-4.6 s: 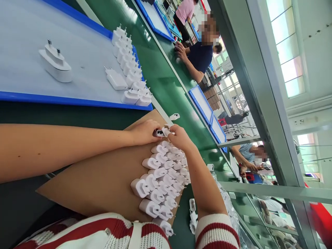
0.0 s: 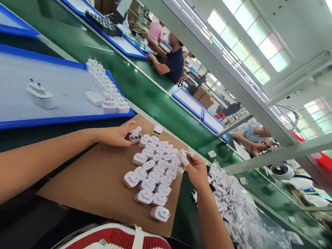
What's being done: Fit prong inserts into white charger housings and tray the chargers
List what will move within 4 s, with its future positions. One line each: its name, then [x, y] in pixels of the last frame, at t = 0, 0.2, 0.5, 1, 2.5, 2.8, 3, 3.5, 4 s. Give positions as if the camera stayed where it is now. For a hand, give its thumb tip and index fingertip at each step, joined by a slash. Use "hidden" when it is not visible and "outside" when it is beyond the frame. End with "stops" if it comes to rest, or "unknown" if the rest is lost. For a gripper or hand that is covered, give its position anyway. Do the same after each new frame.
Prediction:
white charger housing: hidden [131, 125] [131, 120] [130, 123] [144, 130] stops
white prong insert: [184, 159] [163, 138] [149, 126] [143, 121] hidden hidden hidden hidden hidden
white prong insert: hidden hidden hidden hidden hidden hidden [205, 164] [186, 136] [134, 127]
right hand: [180, 156]/[178, 153] [158, 138]/[158, 136] [147, 127]/[145, 124] [140, 122]/[138, 119] [167, 127]/[166, 119] [203, 171]/[201, 165] [204, 168]/[206, 163] [188, 140]/[183, 132] [137, 133]/[135, 134]

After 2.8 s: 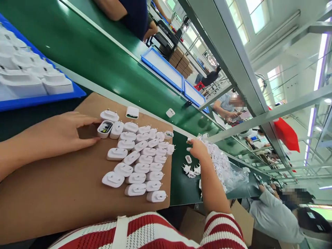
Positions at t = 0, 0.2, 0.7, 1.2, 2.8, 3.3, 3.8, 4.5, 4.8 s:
white charger housing: [105, 129] [106, 126] [100, 125] [93, 124] [103, 144] stops
white prong insert: hidden [191, 140] [170, 118] [92, 114] hidden hidden hidden hidden hidden
white charger housing: [170, 113] [170, 113] [170, 113] [170, 113] [170, 113] [152, 101] [128, 85] [90, 121] [94, 122]
white prong insert: hidden hidden hidden hidden hidden [188, 160] [181, 159] [124, 104] [91, 98]
left hand: [104, 138]/[105, 124] [112, 135]/[108, 123] [99, 131]/[108, 125] [96, 127]/[96, 129] [91, 149]/[104, 138] unknown
right hand: [190, 148]/[187, 143] [190, 144]/[191, 139] [173, 122]/[166, 113] [100, 123]/[99, 124] [142, 128]/[139, 116] [193, 167]/[188, 160] [184, 161]/[181, 156] [124, 106]/[126, 102] [98, 103]/[95, 89]

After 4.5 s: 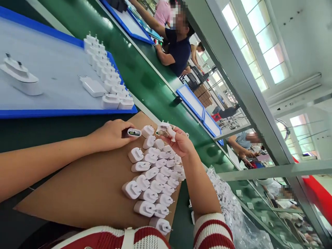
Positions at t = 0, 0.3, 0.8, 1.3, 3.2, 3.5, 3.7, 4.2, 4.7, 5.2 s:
white charger housing: [133, 133] [133, 134] [133, 133] [132, 133] [136, 143] stops
white prong insert: [164, 128] [145, 120] [142, 128] [137, 132] hidden hidden hidden hidden hidden hidden
left hand: [135, 137]/[134, 132] [135, 139]/[135, 135] [133, 138]/[133, 137] [133, 138]/[130, 138] [114, 80]/[104, 84] unknown
right hand: [165, 130]/[166, 126] [149, 124]/[150, 114] [139, 130]/[137, 125] [141, 133]/[137, 128] [190, 219]/[188, 207] [175, 226]/[184, 201] [144, 238]/[177, 198] [152, 234]/[181, 185] [147, 237]/[174, 178] [139, 241]/[166, 182]

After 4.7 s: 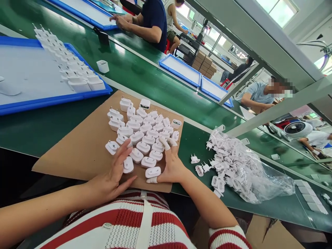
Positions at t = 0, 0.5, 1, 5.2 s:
bunch of white chargers: [154, 156] [151, 158] [153, 163] [161, 165]
left hand: [133, 172]/[133, 147] [133, 164]/[139, 136] [137, 163]/[149, 143] [163, 97]/[162, 93]
right hand: [147, 185]/[161, 137] [141, 188]/[155, 143] [146, 192]/[155, 148] [142, 185]/[156, 153]

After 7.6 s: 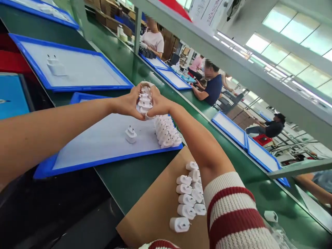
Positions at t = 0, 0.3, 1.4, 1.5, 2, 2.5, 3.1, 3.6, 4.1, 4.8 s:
bunch of white chargers: [145, 100] [146, 108] [159, 112] stops
bunch of white chargers: hidden hidden [225, 215] [224, 213] [218, 212] [215, 221] outside outside [151, 134] [151, 137]
left hand: [145, 119]/[144, 87] [147, 120]/[144, 94] outside/[228, 193] outside/[229, 191] [213, 228]/[224, 202] outside/[240, 226] outside/[234, 236] outside unknown
right hand: [145, 115]/[142, 90] [149, 118]/[146, 102] outside/[241, 208] [216, 240]/[234, 204] [214, 232]/[224, 200] [212, 242]/[219, 217] outside/[232, 239] outside/[245, 240] [147, 147]/[147, 129] [162, 145]/[154, 133]

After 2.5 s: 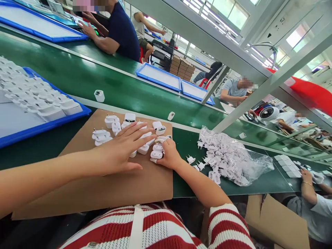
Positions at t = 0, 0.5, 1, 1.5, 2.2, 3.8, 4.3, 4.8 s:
bunch of white chargers: [158, 149] [161, 159] [141, 150] [1, 112] [17, 118] [10, 125] stops
white charger housing: [100, 96] [100, 96] [100, 96] [100, 96] [100, 96] [100, 96] [87, 91] [80, 88]
white charger housing: [171, 116] [171, 116] [171, 116] [171, 116] [171, 116] [171, 116] [171, 116] [78, 69]
left hand: [140, 165]/[156, 138] [155, 181]/[151, 145] [117, 175]/[97, 140] unknown
right hand: [153, 161]/[155, 144] [152, 171]/[158, 149] [110, 175]/[113, 135] outside [26, 115]/outside [111, 98]/[97, 97] unknown

